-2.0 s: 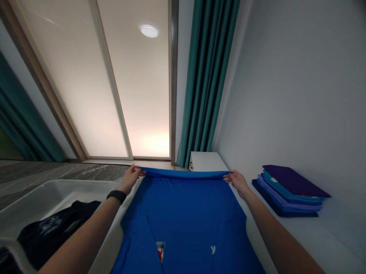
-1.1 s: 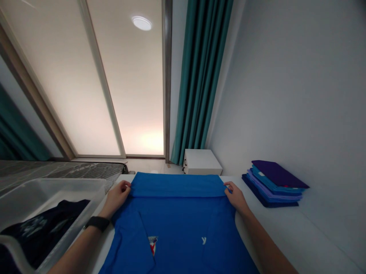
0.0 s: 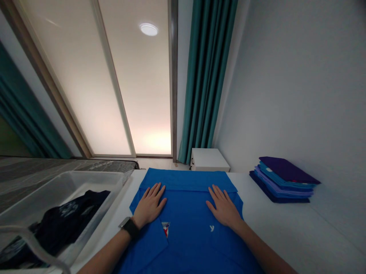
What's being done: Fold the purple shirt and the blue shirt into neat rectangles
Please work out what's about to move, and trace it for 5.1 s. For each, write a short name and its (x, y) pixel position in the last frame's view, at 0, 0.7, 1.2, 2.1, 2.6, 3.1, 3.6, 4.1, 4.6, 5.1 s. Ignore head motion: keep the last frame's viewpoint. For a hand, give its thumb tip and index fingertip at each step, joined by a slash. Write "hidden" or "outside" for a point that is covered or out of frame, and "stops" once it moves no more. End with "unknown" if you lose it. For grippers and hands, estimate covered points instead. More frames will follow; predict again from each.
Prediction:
blue T-shirt: (188, 222) (187, 226) (191, 225) (191, 217) (190, 216) (192, 216) stops
left hand: (165, 199)/(166, 187) (163, 204)/(164, 191) (135, 195)/(139, 189) (135, 190)/(138, 189) (134, 188)/(137, 186) (144, 169)/(148, 168) (147, 171)/(149, 169) (145, 171)/(147, 171) (141, 180)/(144, 178) (139, 191)/(142, 188)
right hand: (206, 201)/(209, 188) (208, 208)/(210, 193) (172, 206)/(170, 196) (145, 200)/(138, 194) (160, 178)/(158, 170) (153, 196)/(145, 185) (148, 204)/(140, 198) (147, 204)/(141, 199) (150, 202)/(144, 199) unknown

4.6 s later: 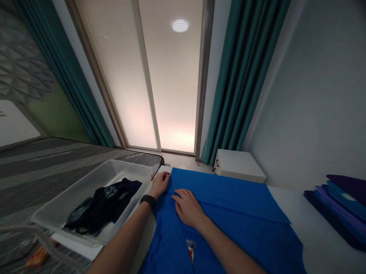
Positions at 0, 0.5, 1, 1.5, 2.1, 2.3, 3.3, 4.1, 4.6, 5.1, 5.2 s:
blue T-shirt: (222, 230) (223, 231) (221, 229) (218, 232) (218, 235) (218, 235) (214, 218) (215, 214) (215, 218) (217, 226) (217, 227)
left hand: (168, 177)/(170, 175) (166, 188)/(169, 185) (164, 189)/(167, 188) (164, 188)/(167, 188) (200, 211)/(203, 196) (220, 217)/(223, 202) (258, 180)/(261, 180) (266, 181)/(267, 183) (269, 199)/(270, 189) (238, 190)/(236, 179) (232, 189)/(231, 178)

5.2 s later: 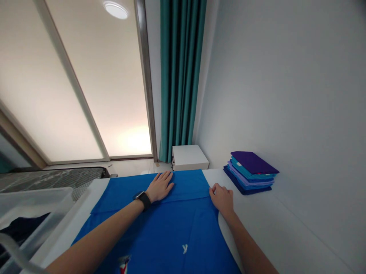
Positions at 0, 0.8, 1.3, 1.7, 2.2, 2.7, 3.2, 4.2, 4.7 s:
left hand: (174, 184)/(174, 174) (170, 187)/(170, 177) (170, 187)/(170, 177) (141, 188)/(143, 178) (120, 188)/(119, 180) (131, 186)/(133, 176) (118, 183)/(121, 178) (113, 181)/(114, 177) (111, 179)/(110, 183)
right hand: (212, 188)/(213, 192) (178, 180)/(179, 172) (193, 179)/(197, 171) (193, 180)/(197, 171) (193, 180)/(197, 172) (184, 179)/(189, 171) (179, 182)/(183, 173) stops

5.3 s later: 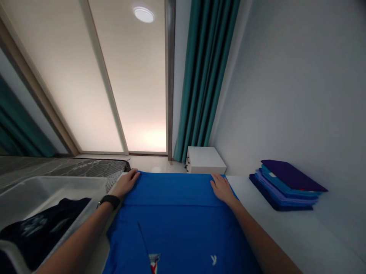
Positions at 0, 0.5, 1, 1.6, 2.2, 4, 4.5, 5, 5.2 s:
blue T-shirt: (181, 228) (180, 225) (182, 228) (184, 231) (184, 253) (184, 242) (183, 252) (181, 246) (181, 251)
right hand: (212, 182)/(211, 175) (225, 177)/(223, 175) (226, 174)/(224, 173) (227, 171)/(226, 170) (233, 197)/(231, 195) (237, 171)/(236, 171) (245, 208)/(243, 210) (246, 213)/(240, 206) (245, 215)/(240, 208)

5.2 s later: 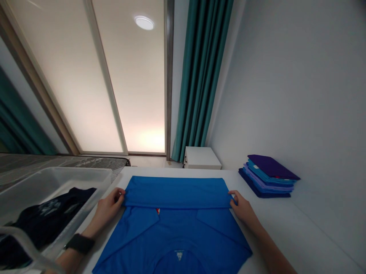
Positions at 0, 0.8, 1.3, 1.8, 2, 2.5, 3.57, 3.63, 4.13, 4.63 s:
blue T-shirt: (176, 228) (179, 227) (177, 226) (178, 224) (178, 222) (178, 222) (177, 216) (178, 216) (180, 211) (182, 210)
left hand: (124, 194)/(125, 195) (127, 195)/(131, 191) (126, 195)/(130, 191) (126, 195)/(130, 192) (126, 196)/(131, 192) (126, 196)/(130, 194) (122, 192)/(127, 187) (122, 192)/(127, 188) (127, 185)/(131, 181) (133, 172)/(135, 173)
right hand: (232, 200)/(228, 195) (230, 197)/(225, 193) (231, 201)/(225, 196) (202, 200)/(204, 189) (190, 201)/(196, 188) (190, 199)/(195, 186) (133, 191)/(133, 194) (136, 185)/(137, 189) (146, 169)/(146, 175) (138, 177)/(138, 182)

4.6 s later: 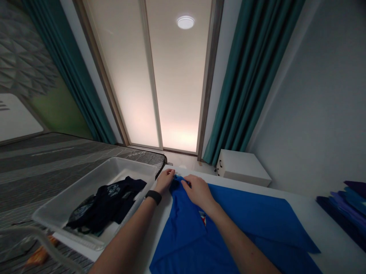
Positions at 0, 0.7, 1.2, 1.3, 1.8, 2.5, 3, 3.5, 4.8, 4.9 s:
blue T-shirt: (232, 233) (233, 234) (234, 235) (232, 236) (232, 234) (233, 235) (230, 239) (229, 242) stops
left hand: (175, 172)/(176, 173) (175, 178)/(176, 175) (177, 175)/(175, 175) (178, 176)/(176, 174) (176, 175)/(176, 175) (180, 188)/(182, 179) (179, 190)/(181, 179) (180, 189)/(181, 178) (191, 192)/(188, 178) (190, 192)/(188, 178)
right hand: (183, 181)/(182, 185) (174, 199)/(174, 202) (173, 204)/(173, 206) (173, 204)/(174, 206) (175, 205)/(174, 203) (180, 197)/(183, 182) (180, 196)/(184, 182) (207, 195)/(210, 183) (221, 198)/(224, 185) (223, 198)/(226, 185)

